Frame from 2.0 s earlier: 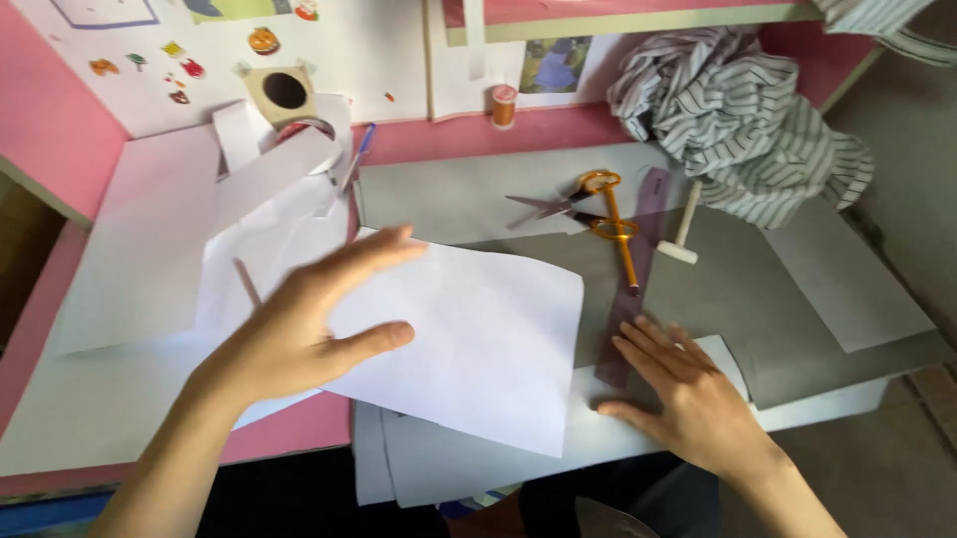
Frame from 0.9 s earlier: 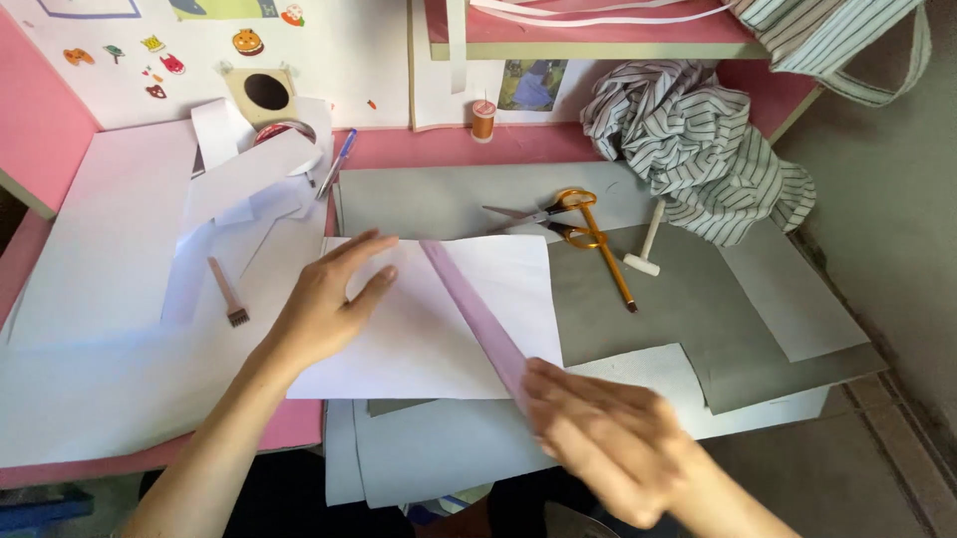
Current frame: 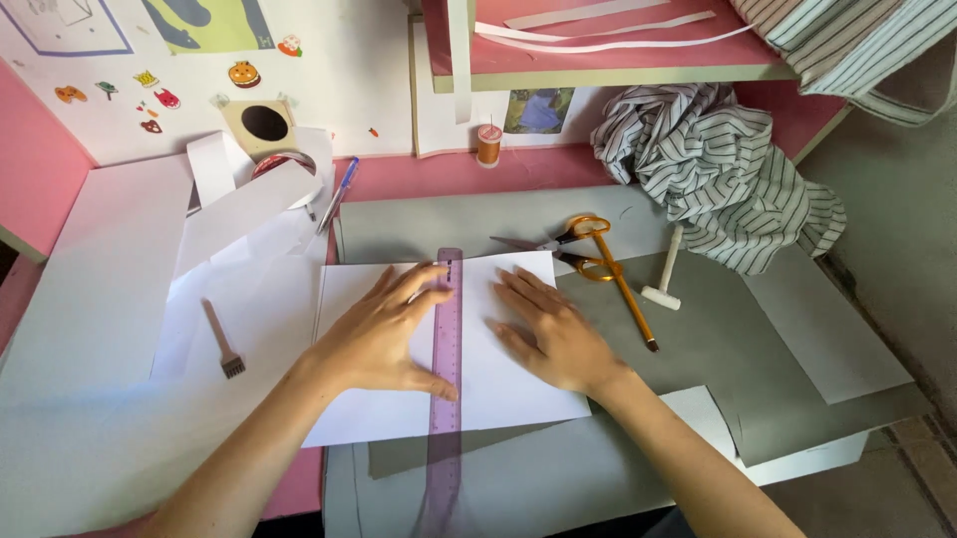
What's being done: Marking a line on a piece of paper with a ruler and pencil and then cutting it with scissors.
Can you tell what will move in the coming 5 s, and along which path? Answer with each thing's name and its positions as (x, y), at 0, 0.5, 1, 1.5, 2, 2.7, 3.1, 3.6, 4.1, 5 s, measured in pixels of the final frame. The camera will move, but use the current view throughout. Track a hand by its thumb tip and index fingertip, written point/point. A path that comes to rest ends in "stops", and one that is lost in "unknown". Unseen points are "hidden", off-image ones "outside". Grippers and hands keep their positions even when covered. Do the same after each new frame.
transparent purple ruler: (446, 381) (454, 372) (455, 366) (456, 359) (455, 360) (457, 362) (456, 364) (458, 365) (458, 365) (454, 352)
orange pencil: (625, 291) (625, 291) (622, 276) (666, 280) (560, 232) (542, 245) (542, 246) (544, 248) (545, 248) (549, 238)
left hand: (459, 406)/(445, 299) (460, 392)/(453, 279) (460, 393)/(448, 265) stops
right hand: (496, 329)/(494, 286) (536, 300)/(535, 275) (627, 280)/(619, 252) (660, 259)/(652, 236) (523, 197)/(524, 233) (495, 219)/(480, 225) (495, 221)/(482, 226) (488, 231)/(483, 224) (488, 234)/(484, 225) (497, 225)/(487, 218)

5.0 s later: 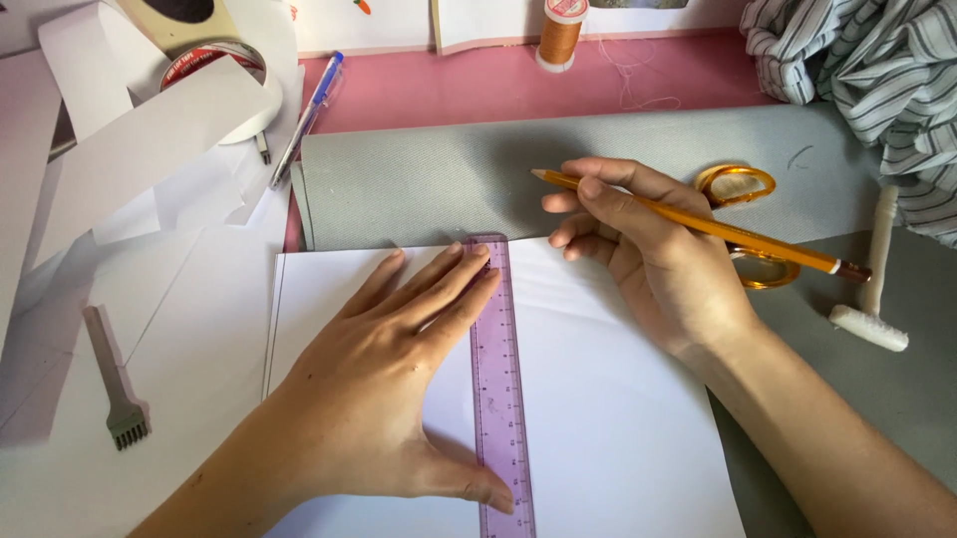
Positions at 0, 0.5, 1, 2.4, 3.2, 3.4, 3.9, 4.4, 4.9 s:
orange pencil: (701, 223) (700, 226) (701, 224) (732, 224) (710, 229) (706, 230) (704, 229) (706, 317) (696, 299)
right hand: (588, 188)/(566, 172) (589, 191)/(566, 177) (592, 186)/(568, 174) (556, 212)/(559, 252) (550, 220)/(548, 258) (549, 219)/(547, 258) (548, 220)/(545, 259) (493, 325)/(550, 352) (483, 323)/(550, 364)

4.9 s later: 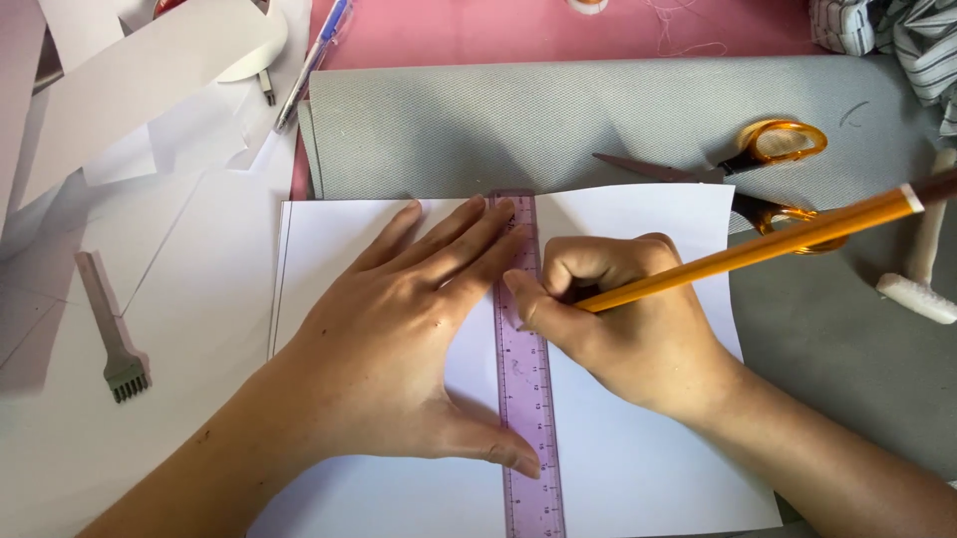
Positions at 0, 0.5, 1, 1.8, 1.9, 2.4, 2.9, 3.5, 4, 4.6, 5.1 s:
orange pencil: (752, 253) (751, 252) (766, 267) (750, 257) (746, 261) (742, 253) (762, 254) (747, 246) (757, 258) (761, 258) (745, 251)
right hand: (509, 278)/(582, 322) (517, 273)/(596, 319) (519, 272)/(595, 315) (512, 283)/(594, 324) (512, 284)/(590, 326) (521, 287)/(601, 323) (532, 270)/(602, 315) (528, 279)/(606, 317) (528, 272)/(602, 315) (526, 272)/(596, 316) (522, 288)/(601, 325)

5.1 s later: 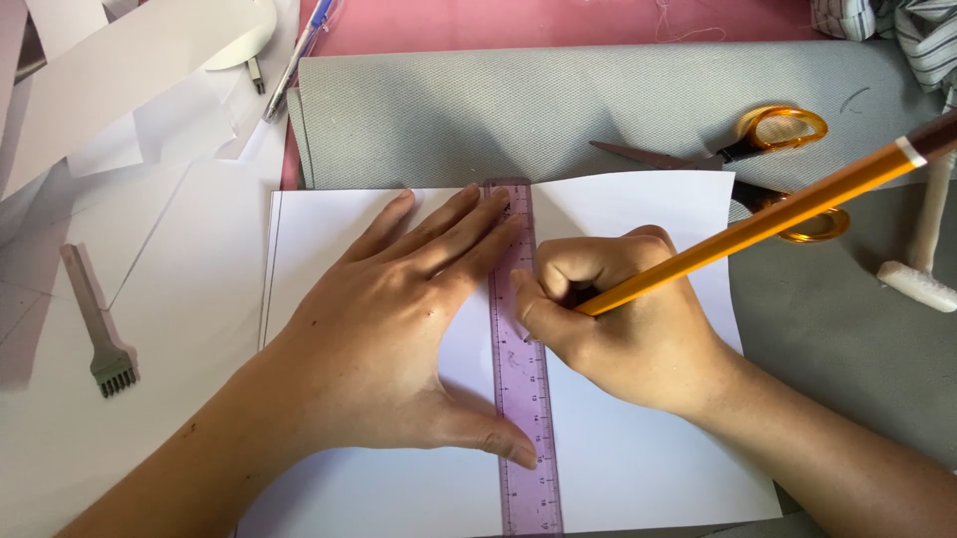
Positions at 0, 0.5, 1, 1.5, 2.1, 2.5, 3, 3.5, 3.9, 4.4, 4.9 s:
orange pencil: (745, 235) (739, 237) (738, 231) (750, 247) (741, 228) (742, 226) (729, 210) (725, 211) (727, 209) (737, 210) (737, 209)
right hand: (518, 277)/(598, 313) (513, 285)/(595, 319) (518, 287)/(597, 318) (502, 261)/(567, 286) (515, 258)/(586, 299) (516, 261)/(587, 301) (533, 273)/(605, 303) (539, 278)/(606, 302) (540, 275)/(606, 299) stops

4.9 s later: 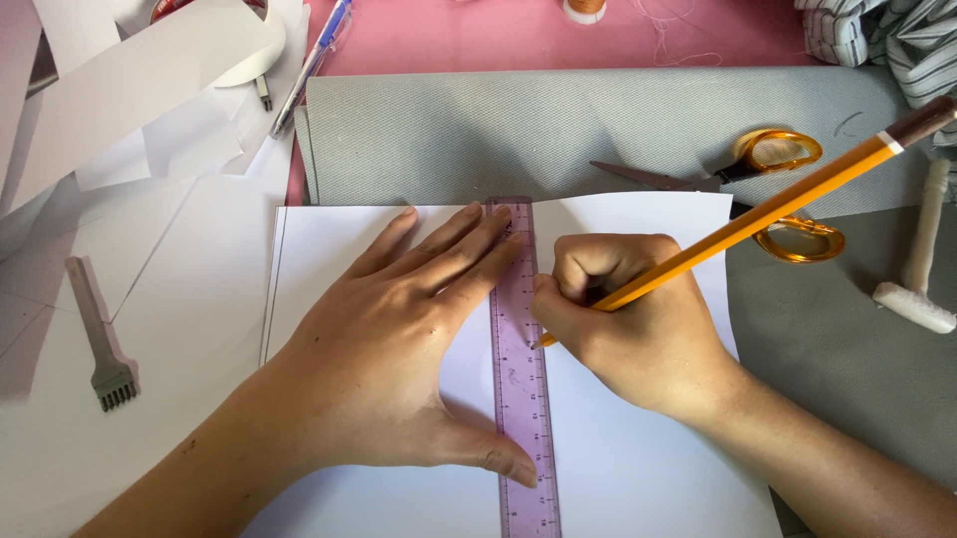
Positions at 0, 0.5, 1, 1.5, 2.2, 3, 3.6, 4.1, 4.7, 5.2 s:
orange pencil: (734, 232) (735, 231) (736, 226) (733, 226) (730, 232) (787, 198) (730, 234) (812, 218) (780, 248) (762, 232)
right hand: (542, 287)/(610, 315) (546, 288)/(610, 314) (548, 288)/(614, 314) (546, 288)/(611, 313) (531, 287)/(605, 321) (596, 179)/(613, 278) (518, 269)/(594, 318) (586, 199)/(636, 214) (524, 281)/(574, 285) (538, 282)/(622, 310)

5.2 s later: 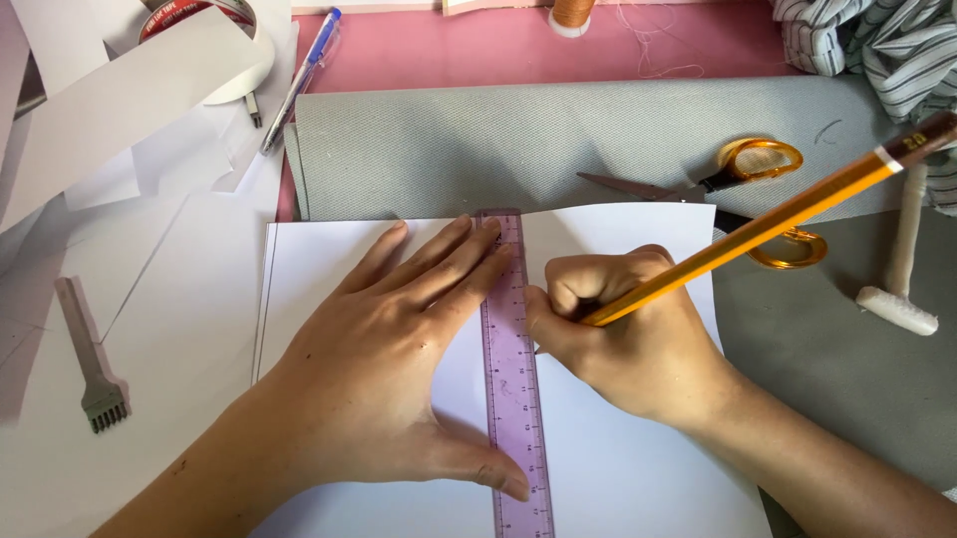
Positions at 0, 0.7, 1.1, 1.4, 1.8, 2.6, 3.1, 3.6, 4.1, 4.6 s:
orange pencil: (740, 242) (725, 236) (725, 233) (724, 234) (724, 233) (733, 290) (720, 247) (710, 259) (699, 261) (685, 282)
right hand: (526, 294)/(607, 320) (522, 306)/(605, 327) (522, 305)/(605, 327) (522, 307)/(604, 328) (523, 308)/(606, 329) (529, 320)/(593, 344) (529, 310)/(605, 332) (529, 316)/(599, 335) stops

